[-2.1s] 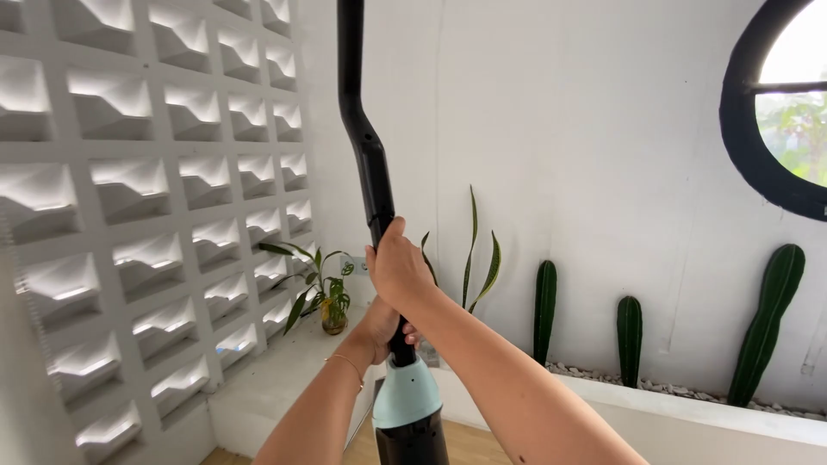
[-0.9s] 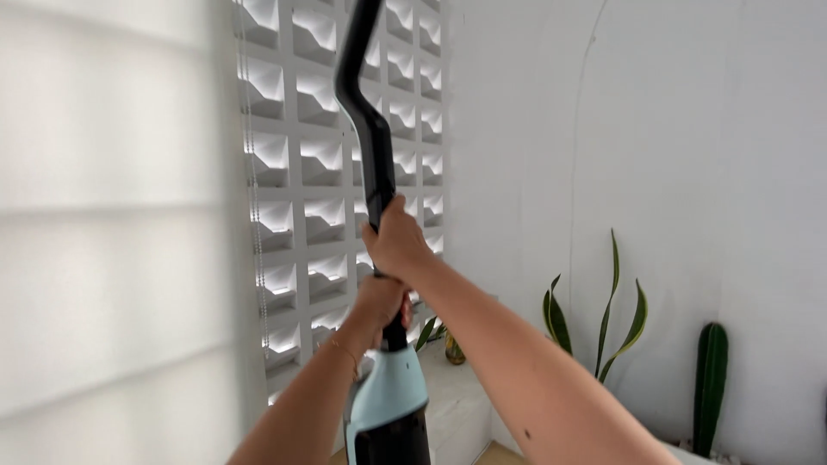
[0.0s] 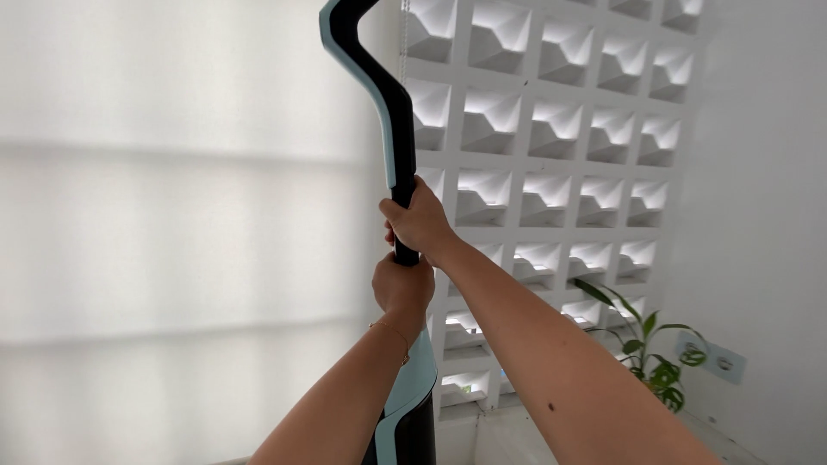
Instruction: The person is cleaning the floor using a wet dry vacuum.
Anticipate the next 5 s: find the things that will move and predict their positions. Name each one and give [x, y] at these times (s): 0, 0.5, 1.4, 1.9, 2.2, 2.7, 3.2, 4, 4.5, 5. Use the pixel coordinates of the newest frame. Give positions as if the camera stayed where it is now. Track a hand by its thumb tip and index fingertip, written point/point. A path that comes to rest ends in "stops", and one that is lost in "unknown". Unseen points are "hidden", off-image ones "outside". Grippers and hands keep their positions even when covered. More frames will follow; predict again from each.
mint and black wet dry vacuum: [416, 346] [407, 331] [405, 314] [406, 315] [409, 319] [410, 319] [440, 319] [473, 353] [476, 395] [427, 402]
left hand: [427, 256]/[422, 268] [418, 254]/[409, 262] [431, 269]/[420, 278] [431, 271]/[420, 280] [430, 274]/[420, 286] [428, 269]/[418, 279] [467, 272]/[455, 281] [519, 309]/[502, 313] [529, 353]/[513, 360] [499, 389]/[493, 386]
right hand: [383, 206]/[392, 194] [379, 205]/[383, 200] [388, 209]/[396, 217] [386, 213]/[396, 220] [389, 219]/[396, 225] [389, 210]/[400, 221] [436, 213]/[444, 222] [500, 245]/[503, 255] [555, 247]/[556, 259] [563, 269]/[568, 276]

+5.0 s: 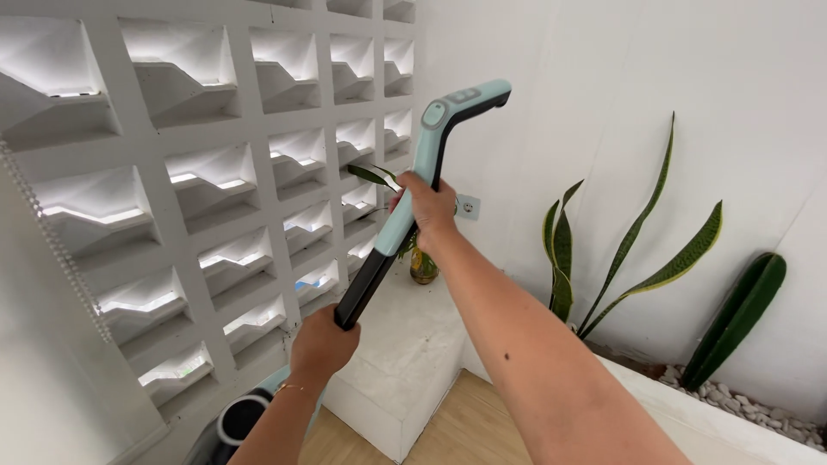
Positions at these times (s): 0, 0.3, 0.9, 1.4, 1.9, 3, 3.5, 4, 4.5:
mint and black wet dry vacuum: [275, 382] [225, 438] outside outside outside outside outside [319, 418] [398, 328]
left hand: [356, 326]/[349, 323] [308, 373]/[304, 371] [249, 439]/[243, 434] outside outside outside [255, 446]/[253, 445] [376, 379]/[366, 373] [449, 310]/[442, 306]
right hand: [400, 177]/[406, 183] [361, 222]/[363, 228] [306, 272]/[310, 280] [267, 329]/[274, 329] [239, 399]/[245, 398] [220, 391]/[226, 395] [323, 299]/[329, 301] [425, 256]/[428, 259] [515, 201]/[518, 204]

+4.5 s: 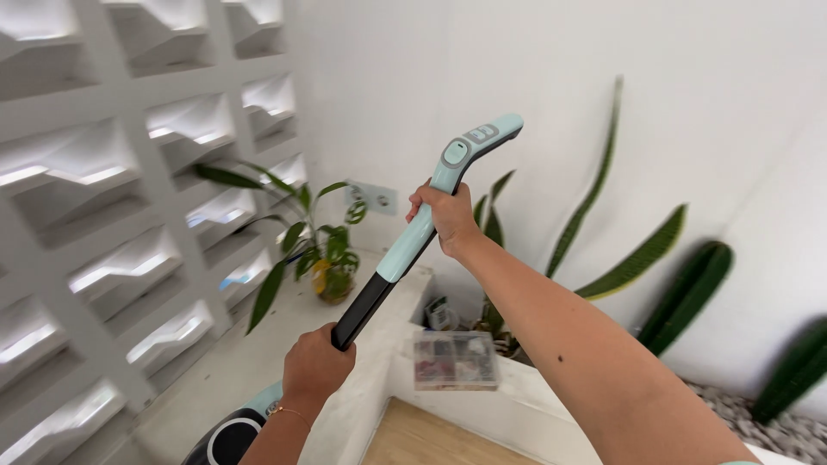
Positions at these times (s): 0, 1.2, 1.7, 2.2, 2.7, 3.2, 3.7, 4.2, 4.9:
mint and black wet dry vacuum: [269, 400] [394, 432] outside outside outside outside outside outside outside
left hand: [350, 345]/[342, 339] [491, 396]/[481, 392] [522, 460]/[517, 451] [509, 426]/[501, 419] [426, 394]/[418, 390] [398, 392]/[390, 387] [314, 445]/[311, 443] outside outside
right hand: [417, 194]/[421, 198] [605, 222]/[609, 230] [674, 281]/[679, 290] [656, 251]/[666, 259] [527, 220]/[535, 225] [504, 224]/[508, 231] [403, 270]/[409, 276] [299, 383]/[307, 388] outside

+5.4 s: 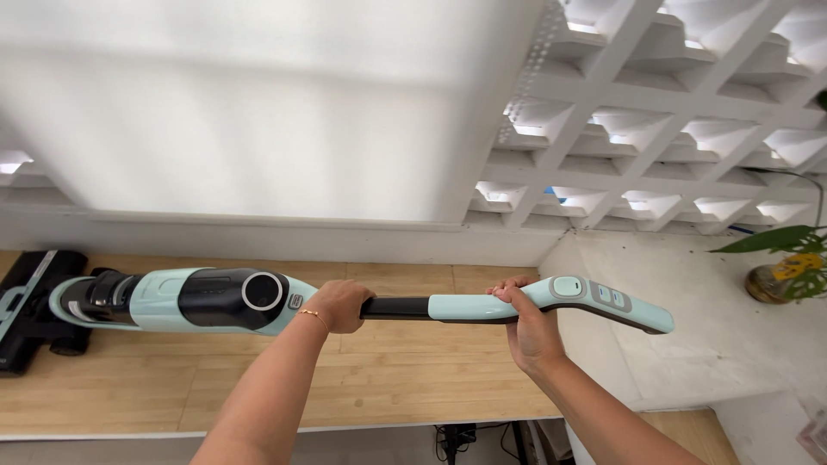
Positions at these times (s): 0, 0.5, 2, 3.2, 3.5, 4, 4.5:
mint and black wet dry vacuum: [296, 300] [244, 295] [476, 317] [735, 359] [722, 355] [642, 326] [570, 319]
left hand: [355, 313]/[366, 312] [310, 311]/[317, 310] [534, 329]/[539, 327] outside outside [725, 340]/[728, 338] [641, 324]/[641, 323]
right hand: [500, 293]/[511, 289] [435, 293]/[447, 292] [754, 307]/[758, 319] outside outside outside outside

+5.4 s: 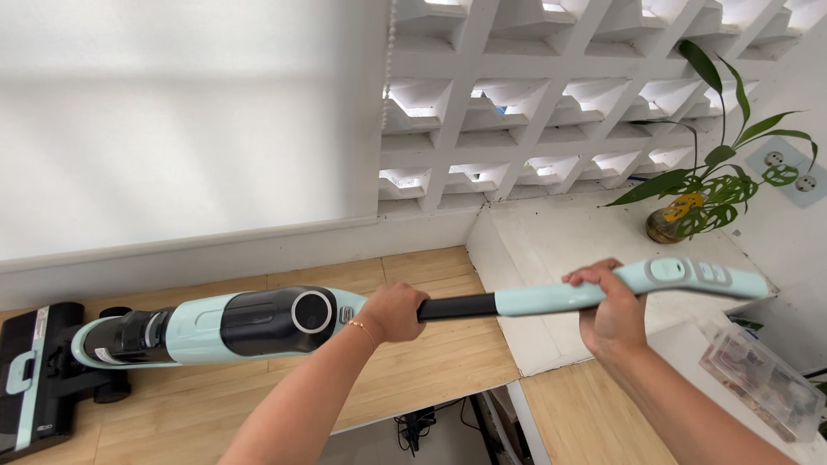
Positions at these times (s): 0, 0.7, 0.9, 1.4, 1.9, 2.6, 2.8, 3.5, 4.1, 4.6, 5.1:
mint and black wet dry vacuum: [345, 313] [239, 351] [215, 365] [133, 383] [164, 373] [146, 389] [120, 385] [88, 392] [176, 381] [226, 369] [129, 374]
left hand: [419, 319]/[420, 315] [320, 358]/[327, 353] [297, 372]/[305, 368] [227, 385]/[235, 381] [270, 381]/[255, 373] [250, 402]/[233, 398] [230, 399]/[211, 395] [197, 401]/[187, 400] [259, 391]/[265, 391] [301, 384]/[303, 381] [225, 379]/[225, 382]
right hand: [588, 273]/[598, 280] [475, 326]/[483, 326] [453, 350]/[462, 347] [374, 378]/[386, 370] [414, 360]/[420, 360] [398, 399]/[412, 387] [369, 399]/[385, 389] [327, 398]/[344, 392] [420, 369]/[426, 370] [478, 357]/[479, 361] [359, 352]/[367, 359]

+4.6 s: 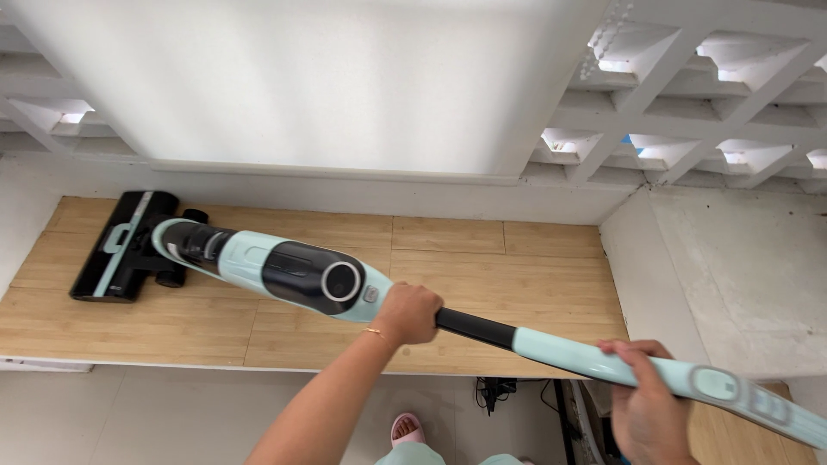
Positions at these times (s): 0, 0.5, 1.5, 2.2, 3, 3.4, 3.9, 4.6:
mint and black wet dry vacuum: [371, 293] [305, 277] [816, 397] outside outside outside outside [746, 120]
left hand: [426, 323]/[427, 322] [362, 301]/[362, 304] outside outside outside outside outside outside
right hand: [626, 349]/[628, 353] [510, 312]/[515, 320] outside unknown

